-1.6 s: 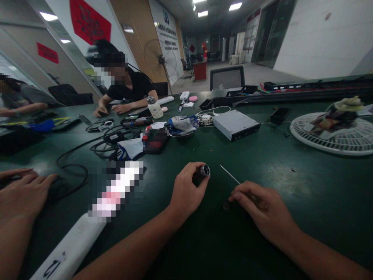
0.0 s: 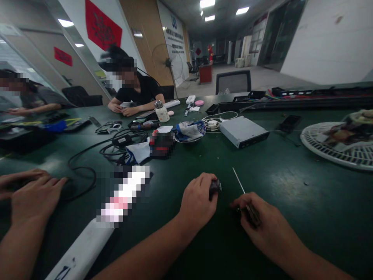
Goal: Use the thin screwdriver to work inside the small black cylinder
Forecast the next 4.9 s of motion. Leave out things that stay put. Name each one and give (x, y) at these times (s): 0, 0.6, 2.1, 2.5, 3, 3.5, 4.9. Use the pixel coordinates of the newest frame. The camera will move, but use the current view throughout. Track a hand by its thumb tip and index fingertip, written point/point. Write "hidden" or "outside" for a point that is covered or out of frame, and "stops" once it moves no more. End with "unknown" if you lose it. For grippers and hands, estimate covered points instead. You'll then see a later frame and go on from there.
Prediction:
small black cylinder: (214, 187) (225, 203) (226, 207) (227, 204) (226, 205) (223, 202) (226, 210)
thin screwdriver with amber handle: (246, 197) (255, 190) (252, 190) (254, 186) (252, 187) (253, 191) (250, 201)
small dark round cap: (235, 208) (239, 205) (239, 216) (247, 222) (246, 234) (246, 237) hidden
left hand: (212, 191)/(217, 181) (222, 203)/(229, 200) (232, 214)/(232, 201) (234, 216)/(233, 201) (233, 214)/(233, 201) (231, 212)/(230, 198) (234, 221)/(232, 208)
right hand: (245, 214)/(235, 210) (237, 204)/(246, 199) (237, 205)/(248, 204) (239, 203)/(251, 201) (241, 210)/(251, 206) (239, 209)/(254, 207) (238, 223)/(255, 214)

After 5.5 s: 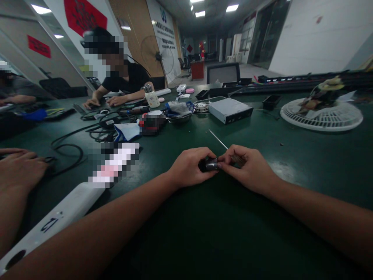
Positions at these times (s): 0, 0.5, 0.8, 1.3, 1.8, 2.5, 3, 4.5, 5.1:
small black cylinder: (209, 165) (200, 152) (203, 155) (203, 154) (204, 156) (203, 155) (210, 162) (203, 156) (201, 154)
thin screwdriver with amber handle: (229, 151) (240, 146) (235, 151) (235, 150) (234, 150) (230, 151) (240, 141) (234, 156) (235, 153)
left hand: (216, 171)/(215, 162) (204, 156)/(203, 148) (205, 158)/(205, 150) (204, 159)/(207, 151) (203, 159)/(207, 153) (206, 159)/(208, 150) (215, 169)/(219, 158) (204, 159)/(206, 153) (203, 157)/(205, 150)
right hand: (220, 166)/(227, 164) (241, 142)/(230, 146) (229, 149)/(222, 149) (229, 148)/(223, 149) (229, 147)/(224, 150) (221, 166)/(219, 165) (222, 161)/(230, 157) (230, 151)/(222, 159) (227, 151)/(227, 155)

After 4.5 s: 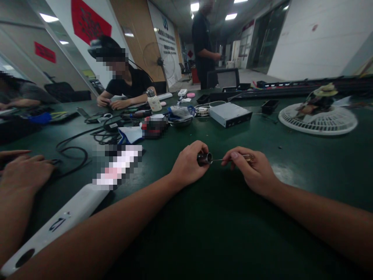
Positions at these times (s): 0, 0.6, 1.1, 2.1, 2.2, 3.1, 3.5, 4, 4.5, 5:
small black cylinder: (205, 159) (203, 156) (203, 155) (210, 169) (210, 169) (205, 162) (206, 163) (206, 163) (203, 156) (209, 160)
thin screwdriver with amber handle: (234, 159) (235, 156) (228, 157) (234, 154) (234, 153) (237, 165) (237, 165) (235, 164) (232, 160) (239, 151)
small dark round cap: hidden (211, 163) (218, 163) hidden hidden hidden hidden hidden (217, 178) (220, 160)
left hand: (206, 162)/(207, 156) (204, 160)/(206, 153) (204, 160)/(207, 152) (214, 173)/(219, 166) (215, 173)/(220, 167) (206, 164)/(205, 160) (205, 164)/(204, 163) (204, 165)/(203, 164) (202, 160)/(204, 155) (209, 166)/(213, 156)
right hand: (230, 153)/(223, 161) (228, 154)/(227, 158) (222, 169)/(223, 167) (222, 168)/(229, 163) (222, 168)/(227, 162) (232, 158)/(223, 169) (232, 158)/(225, 172) (229, 157)/(225, 170) (219, 166)/(219, 166) (223, 164)/(233, 160)

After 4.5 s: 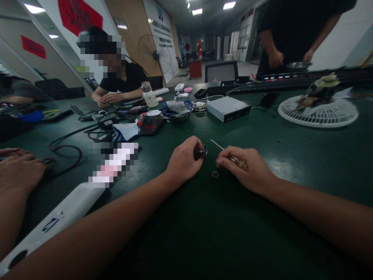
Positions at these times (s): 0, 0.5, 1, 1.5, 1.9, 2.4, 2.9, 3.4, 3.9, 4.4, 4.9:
small black cylinder: (200, 152) (207, 156) (209, 162) (209, 163) (208, 161) (203, 154) (202, 155) (202, 155) (197, 149) (200, 150) (210, 160)
thin screwdriver with amber handle: (230, 155) (237, 146) (239, 146) (238, 148) (231, 149) (237, 158) (234, 155) (233, 157) (220, 167) (230, 154) (238, 146)
small dark round cap: (215, 174) (217, 156) (219, 160) hidden hidden hidden hidden hidden hidden hidden (221, 157)
left hand: (199, 156)/(201, 150) (207, 161)/(210, 152) (215, 168)/(218, 160) (215, 168)/(218, 159) (213, 167)/(216, 156) (205, 159)/(206, 146) (204, 159)/(208, 152) (202, 157)/(208, 151) (196, 154)/(203, 144) (203, 154)/(207, 142) (216, 168)/(218, 155)
right hand: (217, 162)/(217, 162) (220, 160)/(231, 156) (221, 160)/(233, 154) (221, 160)/(233, 155) (218, 160)/(224, 155) (230, 153)/(220, 162) (225, 153)/(219, 162) (225, 150)/(223, 163) (215, 176)/(217, 176) (219, 165)/(226, 161) (222, 158)/(231, 153)

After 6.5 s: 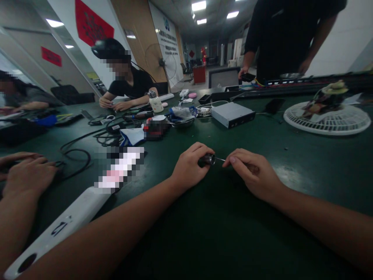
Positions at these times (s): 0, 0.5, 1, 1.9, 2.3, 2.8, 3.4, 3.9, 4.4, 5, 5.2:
small black cylinder: (207, 160) (208, 160) (204, 158) (214, 171) (209, 160) (206, 159) (209, 163) (215, 165) (214, 164) (206, 158) (206, 157)
thin screwdriver with amber handle: (237, 164) (238, 162) (232, 155) (236, 154) (242, 149) (239, 162) (244, 160) (252, 163) (247, 165) (243, 155) (236, 158)
left hand: (208, 163)/(215, 157) (207, 163)/(216, 156) (204, 161)/(210, 153) (220, 174)/(226, 165) (212, 164)/(215, 157) (208, 162)/(212, 157) (211, 165)/(215, 159) (214, 170)/(220, 162) (216, 168)/(224, 157) (207, 161)/(212, 150) (208, 160)/(212, 151)
right hand: (230, 160)/(224, 168) (230, 155)/(227, 167) (226, 166)/(223, 162) (224, 167)/(229, 164) (238, 153)/(229, 151) (233, 157)/(225, 165) (238, 147)/(232, 164) (245, 148)/(245, 170) (236, 155)/(238, 173) (231, 156)/(228, 157) (230, 167)/(229, 166)

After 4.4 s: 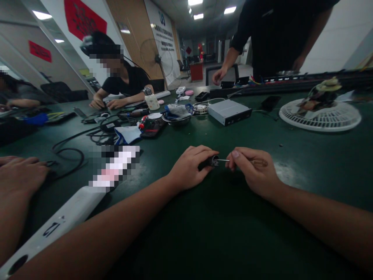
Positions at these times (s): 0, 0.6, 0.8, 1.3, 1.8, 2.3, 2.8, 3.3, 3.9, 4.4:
small black cylinder: (209, 162) (202, 155) (201, 155) (209, 161) (209, 166) (209, 166) (203, 157) (203, 158) (197, 150) (208, 162)
thin screwdriver with amber handle: (242, 162) (238, 152) (231, 155) (239, 150) (237, 152) (233, 153) (235, 158) (236, 158) (227, 159) (234, 153)
left hand: (212, 166)/(219, 155) (203, 158)/(208, 148) (204, 158)/(208, 148) (212, 166)/(216, 155) (216, 172)/(221, 160) (216, 171)/(221, 159) (206, 160)/(209, 153) (203, 159)/(210, 152) (199, 154)/(199, 143) (209, 167)/(213, 159)
right hand: (231, 153)/(233, 170) (226, 153)/(224, 155) (225, 165)/(224, 163) (224, 162)/(233, 159) (222, 164)/(231, 159) (221, 161)/(224, 158) (225, 154)/(219, 160) (227, 149)/(223, 161) (222, 168)/(218, 166) (224, 162)/(225, 162)

